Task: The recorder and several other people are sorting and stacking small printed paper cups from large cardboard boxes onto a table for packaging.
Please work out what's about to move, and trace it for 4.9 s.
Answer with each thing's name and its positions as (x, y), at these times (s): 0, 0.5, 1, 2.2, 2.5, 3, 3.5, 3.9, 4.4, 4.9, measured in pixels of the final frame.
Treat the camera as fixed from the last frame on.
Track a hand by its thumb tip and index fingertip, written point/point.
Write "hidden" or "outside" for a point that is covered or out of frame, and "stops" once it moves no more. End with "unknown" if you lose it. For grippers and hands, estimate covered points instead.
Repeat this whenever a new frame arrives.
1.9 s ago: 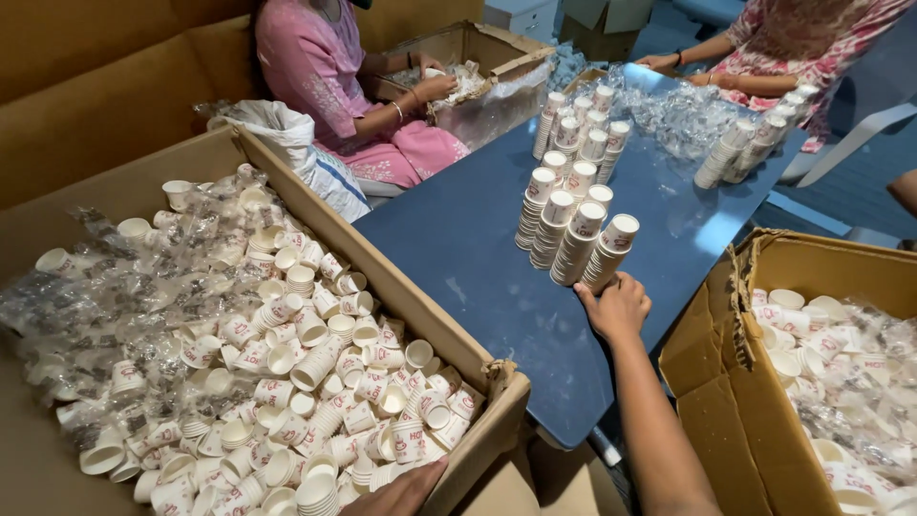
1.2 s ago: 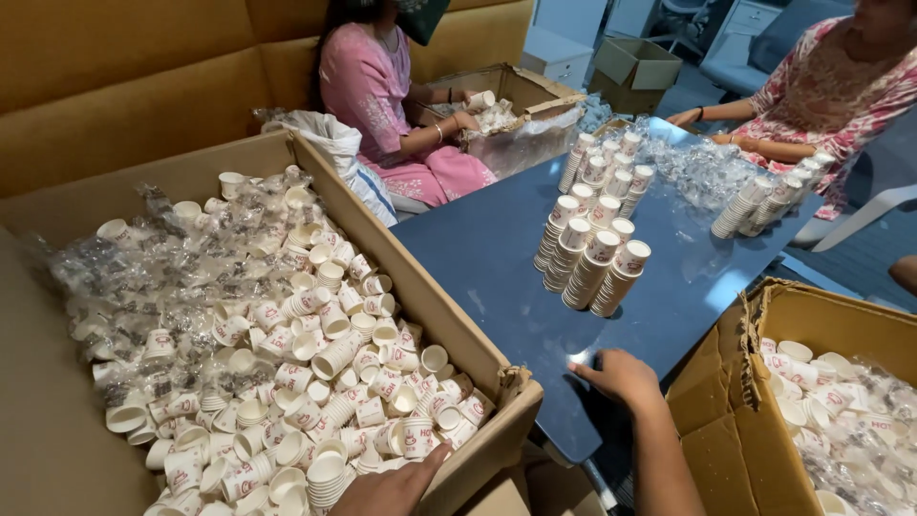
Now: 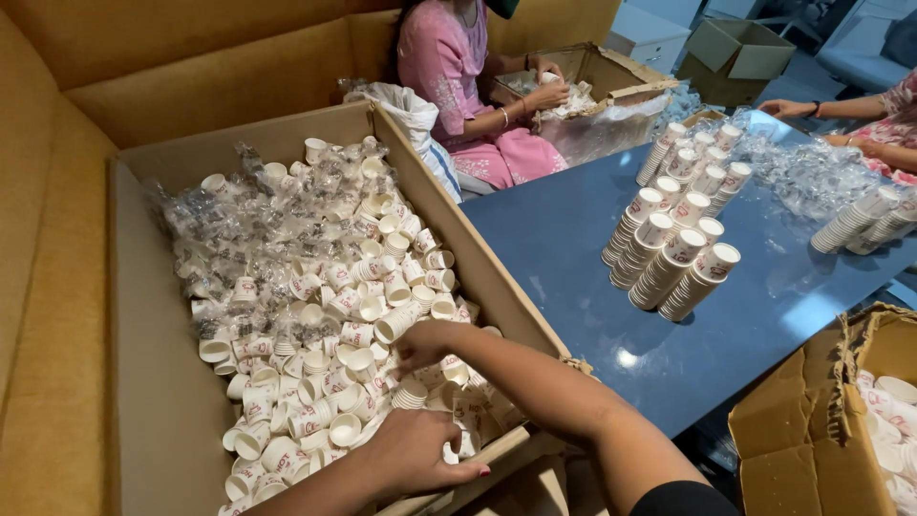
stack of nested white printed paper cups: hidden hidden hidden (374, 314) (379, 327) (406, 345) (372, 335) (373, 344) (420, 382) (397, 356)
left hand: (479, 476)/(448, 449) (478, 478)/(434, 465) (478, 474)/(442, 458) (390, 329)/(361, 282) (398, 335)/(383, 289) (437, 355)/(411, 330) (399, 348)/(369, 305) (410, 357)/(388, 289) (452, 399)/(432, 355) (427, 371)/(406, 335)
right hand: (396, 378)/(413, 363) (417, 392)/(410, 377) (431, 355)/(413, 321) (439, 297)/(447, 256) (373, 319)/(357, 287) (433, 325)/(419, 279) (419, 272)/(431, 238) (387, 331)/(368, 305) (418, 354)/(407, 322) (414, 335)/(407, 325)

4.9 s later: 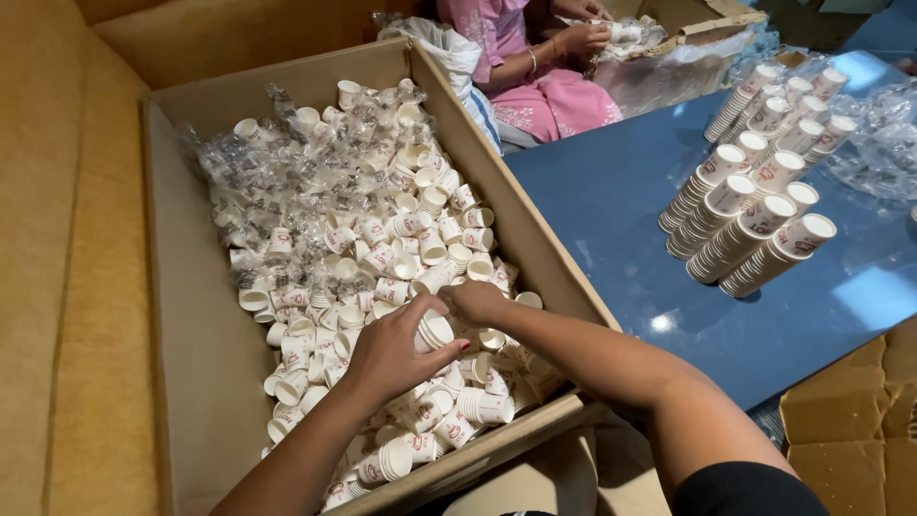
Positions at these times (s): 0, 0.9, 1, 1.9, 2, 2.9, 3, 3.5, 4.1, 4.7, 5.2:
stack of nested white printed paper cups: (431, 333) (417, 312) (432, 322) (420, 315) (417, 309) (442, 327) (435, 331) (416, 306) (446, 335) (431, 322) (437, 328)
left hand: (462, 348)/(440, 311) (450, 328)/(423, 284) (466, 332)/(437, 295) (450, 329)/(428, 297) (449, 322)/(425, 281) (466, 344)/(447, 304) (463, 344)/(444, 306) (445, 312)/(418, 253) (469, 342)/(448, 315) (469, 342)/(437, 271) (467, 339)/(444, 304)
right hand: (450, 309)/(443, 299) (440, 261)/(427, 246) (426, 281)/(416, 260) (460, 282)/(462, 239) (450, 233)/(454, 205) (445, 334)/(435, 323) (477, 316)/(473, 303) (438, 274)/(444, 295) (497, 340)/(483, 335) (469, 285)/(468, 275) (459, 298)/(449, 277)

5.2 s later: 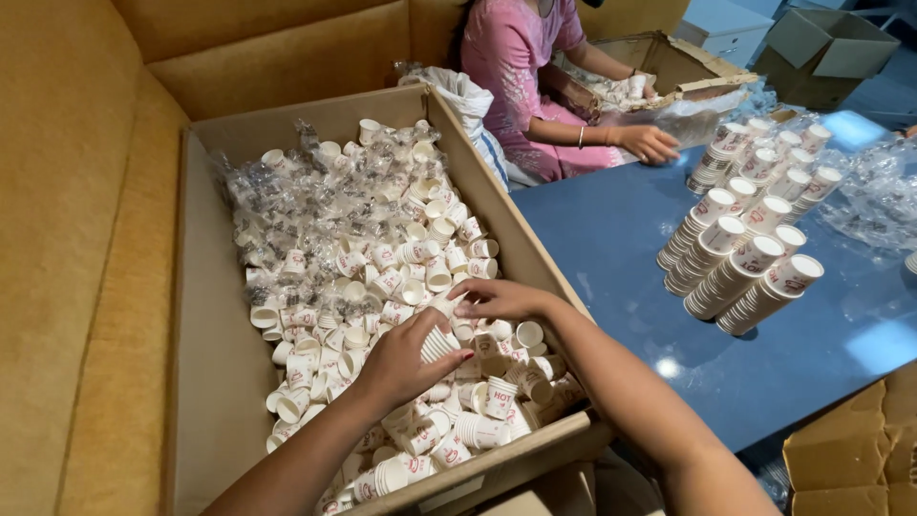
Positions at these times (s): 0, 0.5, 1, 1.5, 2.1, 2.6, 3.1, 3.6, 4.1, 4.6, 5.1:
stack of nested white printed paper cups: (437, 345) (436, 347) (434, 342) (427, 337) (423, 326) (443, 353) (427, 327) (432, 313) (435, 321) (436, 331) (446, 330)
left hand: (466, 356)/(445, 323) (463, 355)/(442, 327) (463, 352)/(442, 320) (457, 351)/(437, 319) (457, 337)/(429, 290) (468, 378)/(468, 315) (451, 337)/(443, 297) (451, 329)/(431, 276) (453, 329)/(441, 286) (455, 350)/(452, 297) (465, 344)/(454, 298)
right hand: (460, 320)/(452, 300) (515, 327)/(514, 322) (481, 342)/(480, 330) (492, 320)/(489, 314) (489, 275)/(483, 260) (461, 330)/(451, 316) (477, 367)/(467, 360) (448, 300)/(450, 317) (486, 314)/(485, 305) (446, 316)/(439, 296) (464, 342)/(459, 322)

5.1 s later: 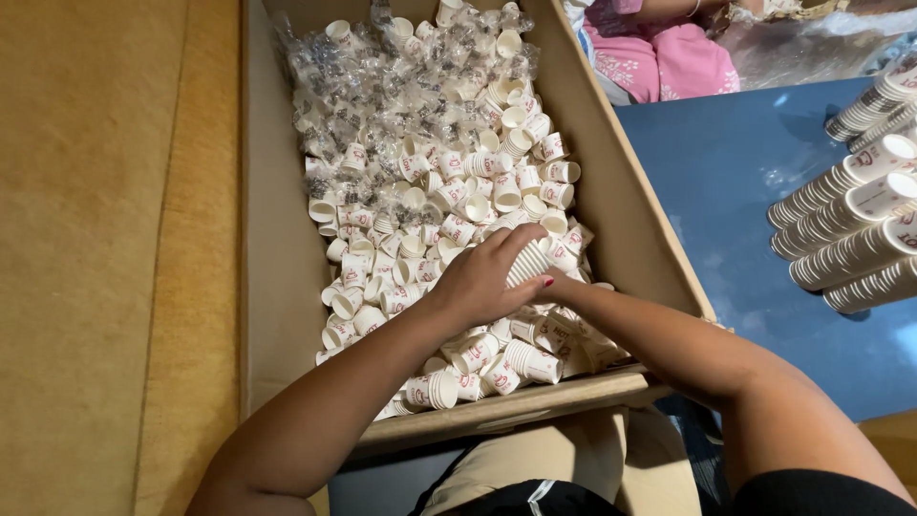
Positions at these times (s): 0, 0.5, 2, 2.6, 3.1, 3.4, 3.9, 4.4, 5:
stack of nested white printed paper cups: (526, 264) (505, 249) (508, 245) (499, 249) (544, 328) (555, 325) (530, 296) (522, 277) (531, 271)
left hand: (545, 283)/(541, 230) (524, 269)/(509, 199) (527, 264)/(515, 208) (517, 265)/(500, 191) (559, 354)/(569, 288) (567, 349)/(577, 284) (545, 315)/(549, 255) (540, 295)/(536, 228) (537, 290)/(539, 215)
right hand: (521, 274)/(519, 252) (530, 199)/(508, 172) (525, 208)/(524, 188) (543, 184)/(535, 163) (521, 278)/(522, 272) (528, 288)/(534, 287) (534, 254)/(536, 252) (540, 217)/(533, 205) (551, 221)/(524, 214)

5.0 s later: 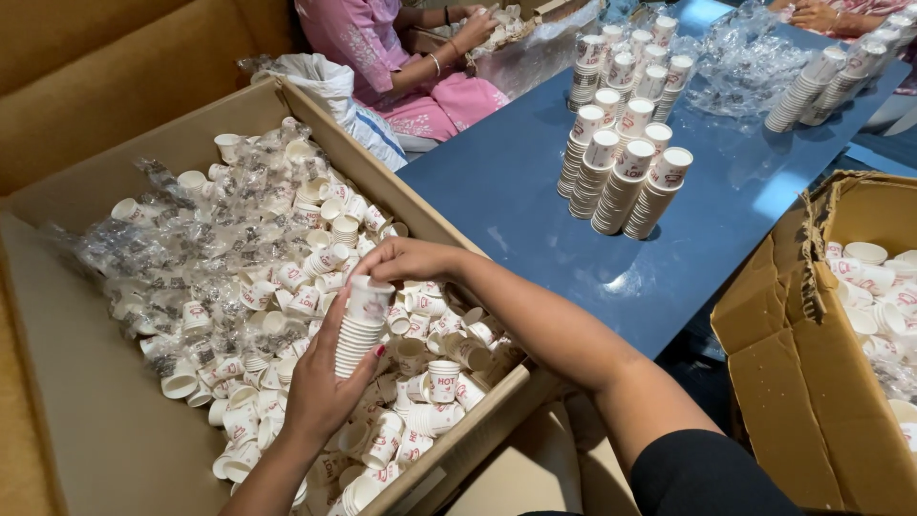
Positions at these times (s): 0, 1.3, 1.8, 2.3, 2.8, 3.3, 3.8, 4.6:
stack of nested white printed paper cups: (360, 337) (401, 344) (352, 333) (357, 337) (363, 328) (360, 334) (383, 348) (367, 342)
left hand: (376, 350)/(340, 287) (415, 359)/(405, 295) (371, 345)/(327, 292) (376, 351)/(345, 297) (382, 341)/(352, 284) (377, 344)/(343, 287) (407, 367)/(377, 307) (380, 350)/(350, 296)
right hand: (372, 281)/(347, 286) (383, 323)/(379, 312) (356, 258)/(369, 260) (382, 313)/(381, 298) (368, 267)/(361, 249) (363, 280)/(368, 271) (386, 305)/(369, 295) (344, 265)/(333, 249)

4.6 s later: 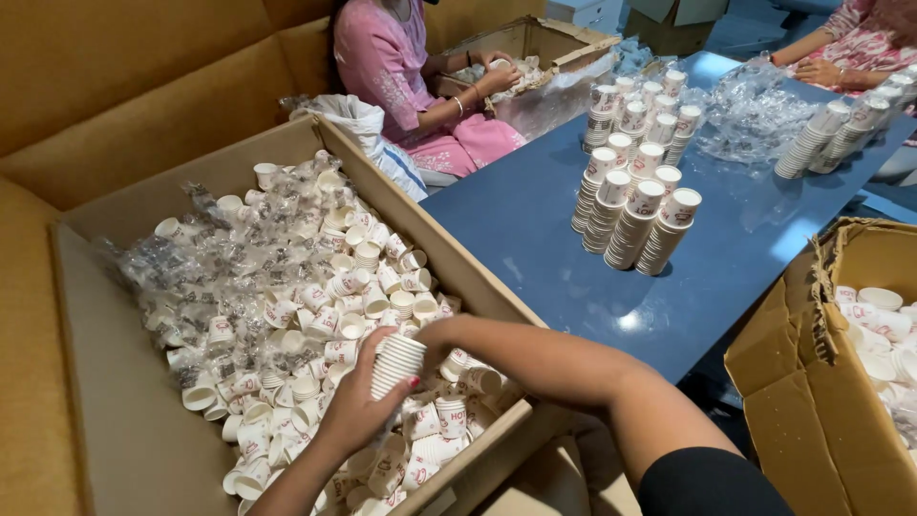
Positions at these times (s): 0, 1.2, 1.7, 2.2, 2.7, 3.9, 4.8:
stack of nested white printed paper cups: (396, 367) (404, 366) (402, 364) (393, 364) (437, 395) (395, 363) (391, 350)
left hand: (407, 376)/(383, 324) (418, 383)/(401, 327) (416, 383)/(379, 314) (403, 381)/(374, 317) (445, 416)/(444, 352) (409, 373)/(377, 321) (405, 366)/(372, 311)
right hand: (379, 295)/(370, 281) (414, 338)/(405, 329) (388, 297)/(365, 309) (377, 327)/(360, 345) (410, 354)/(407, 350) (422, 385)/(415, 373) (420, 313)/(410, 281)

